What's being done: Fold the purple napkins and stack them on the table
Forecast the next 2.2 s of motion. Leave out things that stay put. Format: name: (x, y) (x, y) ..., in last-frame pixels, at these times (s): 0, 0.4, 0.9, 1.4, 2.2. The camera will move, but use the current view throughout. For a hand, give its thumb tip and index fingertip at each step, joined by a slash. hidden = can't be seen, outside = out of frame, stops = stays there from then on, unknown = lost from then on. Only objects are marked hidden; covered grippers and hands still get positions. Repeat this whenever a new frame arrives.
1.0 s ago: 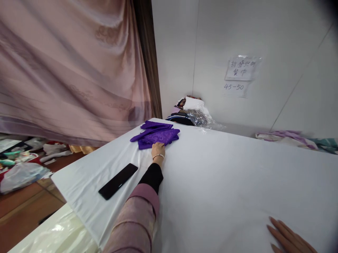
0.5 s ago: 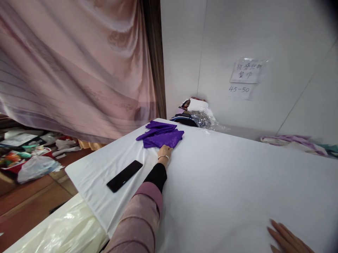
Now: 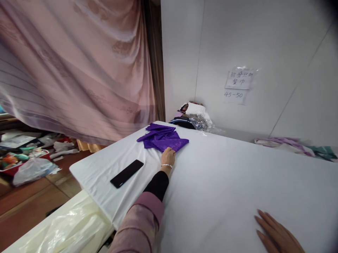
purple cloth napkin: (172, 144) (177, 154) (216, 199) (223, 206) (241, 207)
left hand: (174, 153)/(176, 153) (183, 162)/(184, 165) (253, 238)/(240, 230) (213, 189)/(211, 191) (236, 217)/(242, 209)

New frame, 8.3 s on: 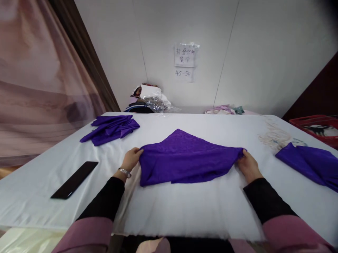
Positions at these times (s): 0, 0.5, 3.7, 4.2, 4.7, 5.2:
purple cloth napkin: (186, 160) (185, 161) (187, 173) (192, 173) (190, 167) (186, 166)
left hand: (143, 152)/(143, 155) (152, 167)/(147, 168) (136, 174)/(134, 171) (129, 178)/(130, 164) (133, 185)/(140, 173) (142, 186)/(145, 174)
right hand: (241, 149)/(240, 151) (225, 173)/(223, 165) (231, 222)/(222, 188) (236, 218)/(226, 199) (238, 203)/(232, 201) (232, 193)/(227, 190)

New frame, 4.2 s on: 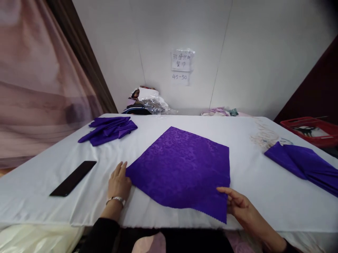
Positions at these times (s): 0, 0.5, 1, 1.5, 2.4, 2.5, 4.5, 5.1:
purple cloth napkin: (186, 169) (185, 164) (181, 163) (176, 159) (169, 153) (169, 152) (167, 150) (167, 146)
left hand: (126, 176)/(127, 163) (130, 182)/(137, 171) (139, 183)/(142, 172) (132, 178)/(136, 177) (137, 173)/(135, 178) (136, 173)/(135, 178) (125, 170)/(123, 171) (121, 170)/(120, 168)
right hand: (224, 207)/(216, 191) (225, 193)/(221, 192) (220, 184)/(216, 182) (210, 162)/(209, 164) (178, 131)/(180, 132) (177, 131)/(178, 132) unknown

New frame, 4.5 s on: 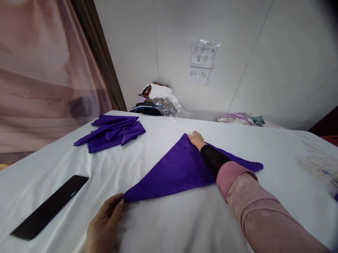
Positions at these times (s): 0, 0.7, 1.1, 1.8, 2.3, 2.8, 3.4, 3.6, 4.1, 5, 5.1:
purple cloth napkin: (182, 169) (184, 165) (186, 164) (184, 167) (186, 170) (194, 177) (184, 170) (182, 170) (180, 171) (177, 167) (177, 166)
left hand: (125, 201)/(122, 196) (119, 197)/(119, 191) (118, 196)/(116, 192) (113, 196)/(111, 194) (111, 200)/(107, 192) (155, 198)/(152, 185) (202, 211)/(196, 185) (201, 211)/(196, 185) (200, 210)/(197, 188) unknown

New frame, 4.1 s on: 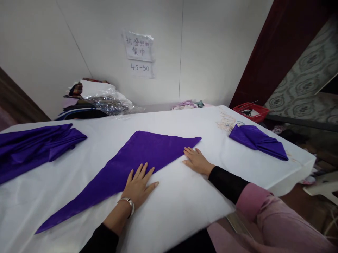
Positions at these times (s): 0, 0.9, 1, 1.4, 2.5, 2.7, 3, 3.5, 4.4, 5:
right hand: (183, 162)/(183, 151) (196, 146)/(197, 141) (196, 146)/(198, 141) (198, 141)/(198, 143) (200, 140)/(200, 139) (201, 140)/(200, 140) (203, 139)/(200, 139) (197, 142)/(200, 138) (205, 137)/(203, 136) (193, 145)/(192, 141)

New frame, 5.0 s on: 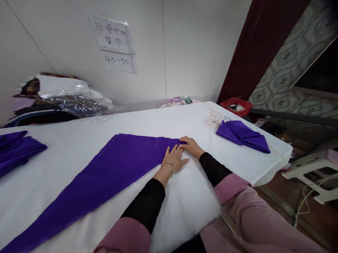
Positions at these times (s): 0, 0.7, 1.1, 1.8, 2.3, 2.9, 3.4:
purple cloth napkin: (112, 168) (112, 169) (112, 168) (113, 166) (114, 165) (117, 167) (122, 169)
right hand: (180, 146)/(178, 142) (185, 144)/(182, 139) (191, 138)/(187, 135) (189, 141)/(190, 143) (187, 142)/(187, 141) (192, 147)/(190, 146) (197, 157)/(194, 157)

